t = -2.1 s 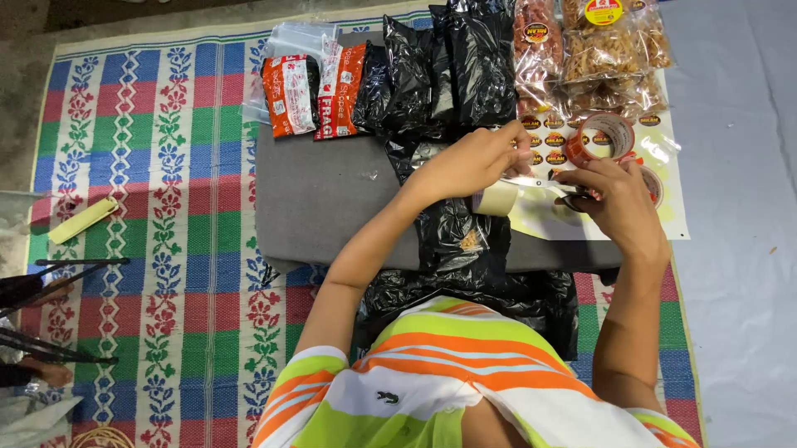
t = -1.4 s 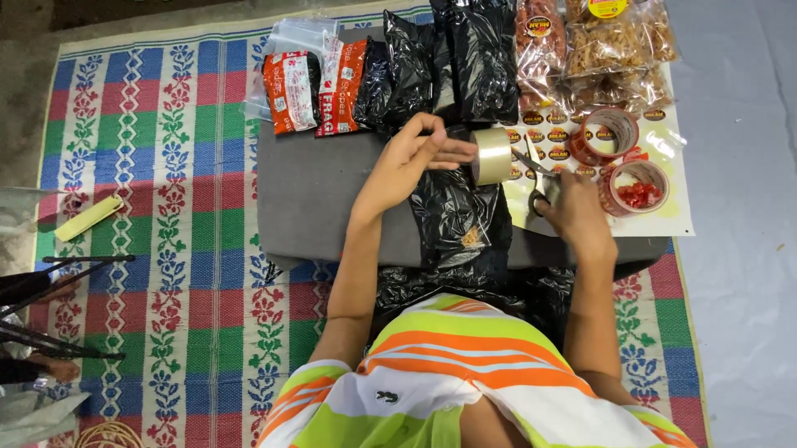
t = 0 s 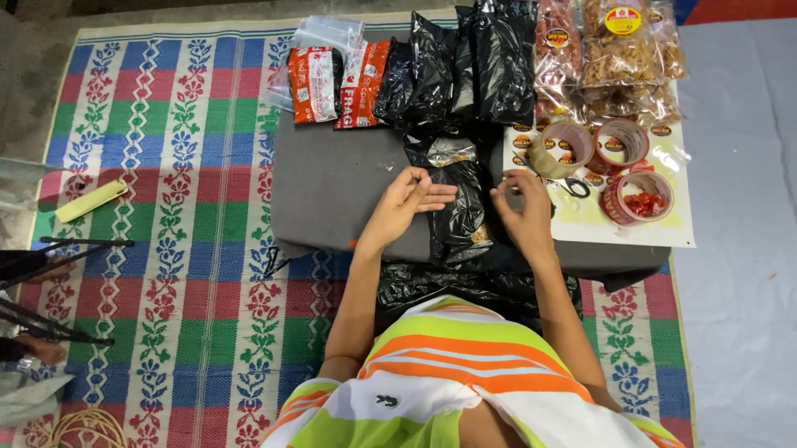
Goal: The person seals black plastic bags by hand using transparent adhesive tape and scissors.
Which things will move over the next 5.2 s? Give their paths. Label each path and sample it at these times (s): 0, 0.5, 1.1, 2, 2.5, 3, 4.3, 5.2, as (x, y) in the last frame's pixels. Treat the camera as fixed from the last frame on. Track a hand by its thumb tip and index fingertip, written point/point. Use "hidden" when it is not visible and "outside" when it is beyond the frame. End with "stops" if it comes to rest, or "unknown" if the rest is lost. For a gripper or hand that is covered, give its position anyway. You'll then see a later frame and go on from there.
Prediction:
black plastic bag with a small tan patch: (461, 209) (453, 209) (442, 213) (441, 210) (441, 210) (441, 213) (465, 212) (468, 220)
left hand: (426, 179)/(431, 183) (419, 180)/(424, 184) (443, 167)/(445, 168) (457, 199)/(457, 185) (452, 206)/(457, 192) (461, 206)/(443, 215) (438, 162)/(430, 147) (445, 169)/(447, 162)
right hand: (490, 189)/(499, 191) (485, 211)/(465, 177) (471, 230)/(451, 159) (458, 226)/(445, 139) (460, 228)/(442, 148) (472, 196)/(449, 149) (488, 163)/(490, 142) (485, 171)/(480, 164)

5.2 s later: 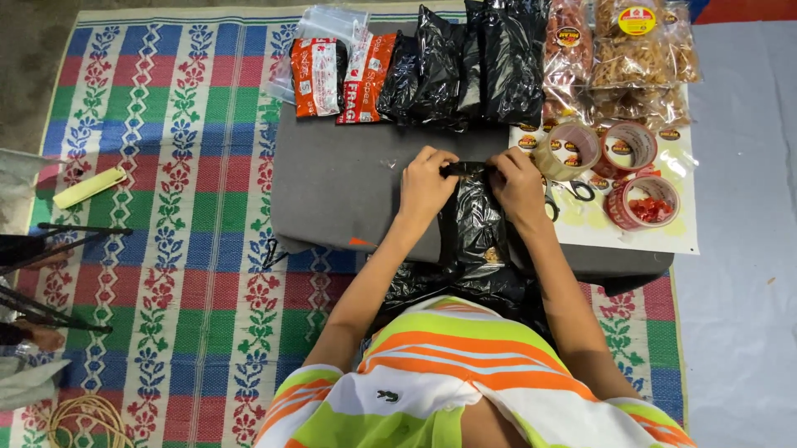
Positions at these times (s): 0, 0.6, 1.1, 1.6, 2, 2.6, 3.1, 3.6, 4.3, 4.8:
clear tape roll: (567, 151) (567, 151) (567, 151) (567, 151) (567, 151) (561, 153) (505, 149) (496, 148) (482, 150) (484, 154)
black plastic bag with a small tan patch: (474, 220) (474, 227) (476, 230) (479, 231) (475, 234) (462, 209) (458, 219) stops
large black plastic packet: (513, 62) (513, 62) (513, 62) (513, 62) (513, 62) (513, 62) (529, 76) (523, 103) stops
left hand: (453, 167)/(455, 160) (461, 188)/(460, 178) (454, 183)/(461, 171) (460, 189)/(464, 184) (459, 193)/(455, 186) (458, 160)/(450, 162) (484, 133)/(508, 118) (490, 132)/(489, 121) (471, 151)/(475, 130) (459, 131)/(488, 130)
right hand: (493, 170)/(488, 163) (497, 184)/(493, 179) (496, 187)/(490, 177) (484, 187)/(485, 182) (494, 190)/(494, 196) (549, 167)/(564, 160) (528, 147)/(532, 113) (509, 150)/(502, 122) (494, 151)/(501, 134) (499, 162)/(503, 137)

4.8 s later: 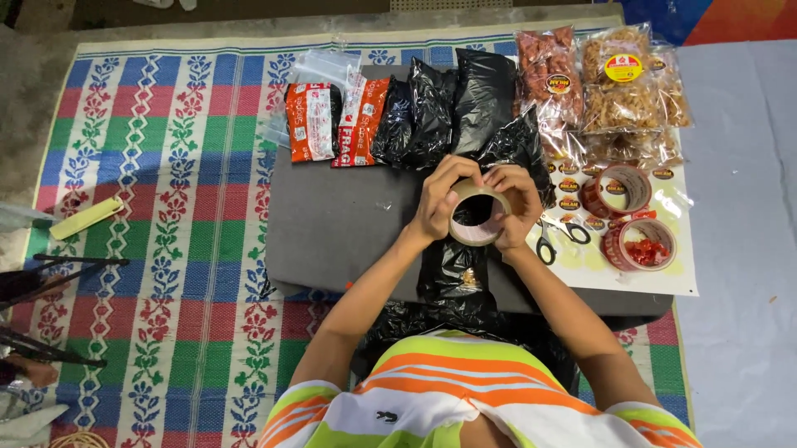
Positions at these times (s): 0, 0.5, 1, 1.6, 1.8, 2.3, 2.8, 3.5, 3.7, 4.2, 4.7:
clear tape roll: (477, 213) (475, 214) (477, 217) (480, 211) (484, 212) (479, 210) (480, 213) (486, 207) (485, 207) (490, 192) (484, 197)
left hand: (451, 193)/(480, 186) (450, 197)/(476, 188) (461, 209)/(482, 191) (450, 192)/(482, 175) (457, 194)/(483, 173) (445, 199)/(478, 185) (444, 201)/(478, 184) (470, 174)/(493, 169) (468, 185)/(479, 191) (480, 199)/(484, 203) (475, 198)/(472, 205)
right hand: (493, 214)/(496, 190) (491, 215)/(495, 193) (490, 219)/(493, 197) (499, 214)/(502, 192) (504, 216)/(506, 193) (500, 214)/(503, 191) (499, 217)/(502, 195) (502, 210)/(506, 187) (503, 206)/(505, 187) (504, 180)/(505, 165) (495, 185)/(492, 176)

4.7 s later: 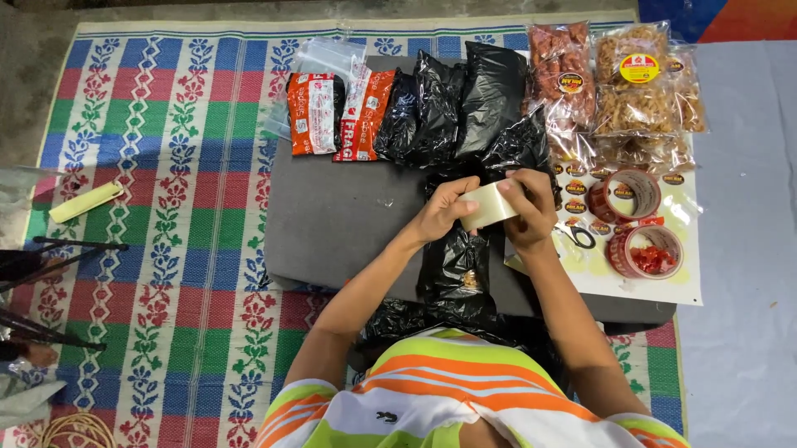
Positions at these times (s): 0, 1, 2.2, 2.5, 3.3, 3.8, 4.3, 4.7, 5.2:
clear tape roll: (489, 204) (497, 206) (487, 208) (491, 204) (491, 205) (495, 187) (494, 210) stops
left hand: (480, 204)/(476, 210) (479, 202)/(495, 213) (476, 199)/(501, 191) (481, 195)/(505, 190) (479, 202)/(505, 194) (485, 210)/(480, 212) (484, 220)/(484, 206) (491, 230)/(484, 232) (486, 230)/(505, 206)
right hand: (501, 192)/(498, 182) (506, 191)/(507, 177) (499, 195)/(498, 182) (500, 187)/(500, 173) (498, 184)/(499, 174) (470, 220)/(494, 196) (511, 214)/(511, 202) (501, 190)/(496, 201) (507, 183)/(500, 199)

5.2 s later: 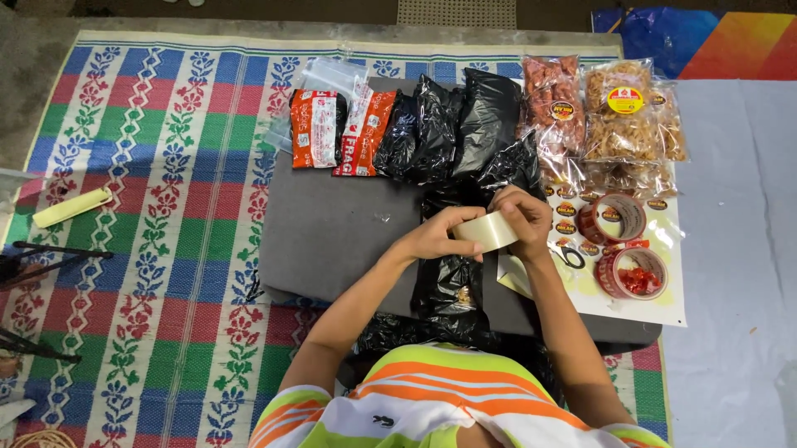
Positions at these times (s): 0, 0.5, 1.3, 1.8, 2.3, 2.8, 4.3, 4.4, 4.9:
clear tape roll: (486, 231) (489, 231) (495, 230) (493, 230) (487, 232) (493, 230) (507, 213) (518, 215) (513, 237)
left hand: (483, 246)/(501, 224) (486, 247)/(498, 229) (494, 241)/(497, 242) (490, 233)/(498, 234) (486, 233)/(494, 232) (482, 222)/(498, 214) (503, 217)/(495, 201) (503, 214)/(498, 206) (481, 227)/(478, 235)
right hand: (504, 202)/(496, 217) (510, 199)/(501, 215) (513, 198)/(506, 216) (512, 199)/(506, 217) (506, 203)/(500, 217) (511, 199)/(505, 215) (523, 207)/(517, 215) (527, 214)/(522, 220) (487, 266)/(500, 250)

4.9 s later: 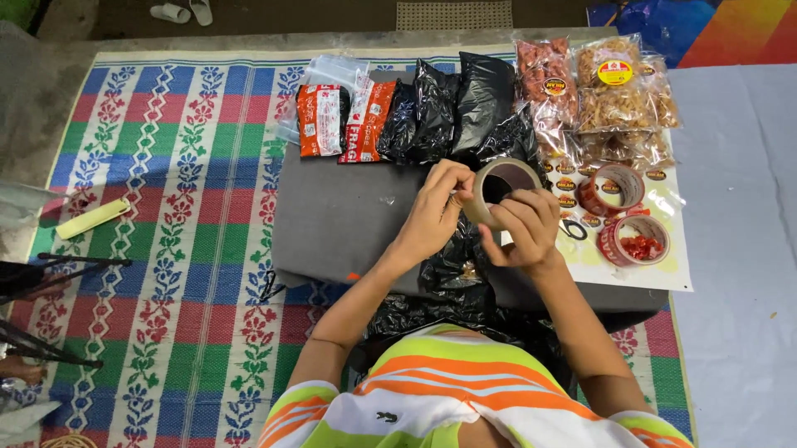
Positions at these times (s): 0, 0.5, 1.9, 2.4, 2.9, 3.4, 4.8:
clear tape roll: (503, 193) (496, 206) (496, 221) (507, 230) (521, 238) (518, 238) (514, 245)
black-handled scissors: (569, 228) (569, 228) (569, 228) (548, 230) (550, 237) (588, 263) (548, 253)
left hand: (472, 185)/(470, 193) (463, 183)/(469, 199) (489, 189)/(489, 191) (535, 197)/(526, 189) (555, 207)/(543, 200) (553, 209)/(544, 201) (538, 203)/(536, 197)
right hand: (480, 223)/(492, 208) (465, 230)/(484, 216) (494, 218)/(503, 218) (539, 243)/(561, 220) (538, 258)/(563, 223) (583, 285)/(620, 252) (555, 284)/(557, 247)

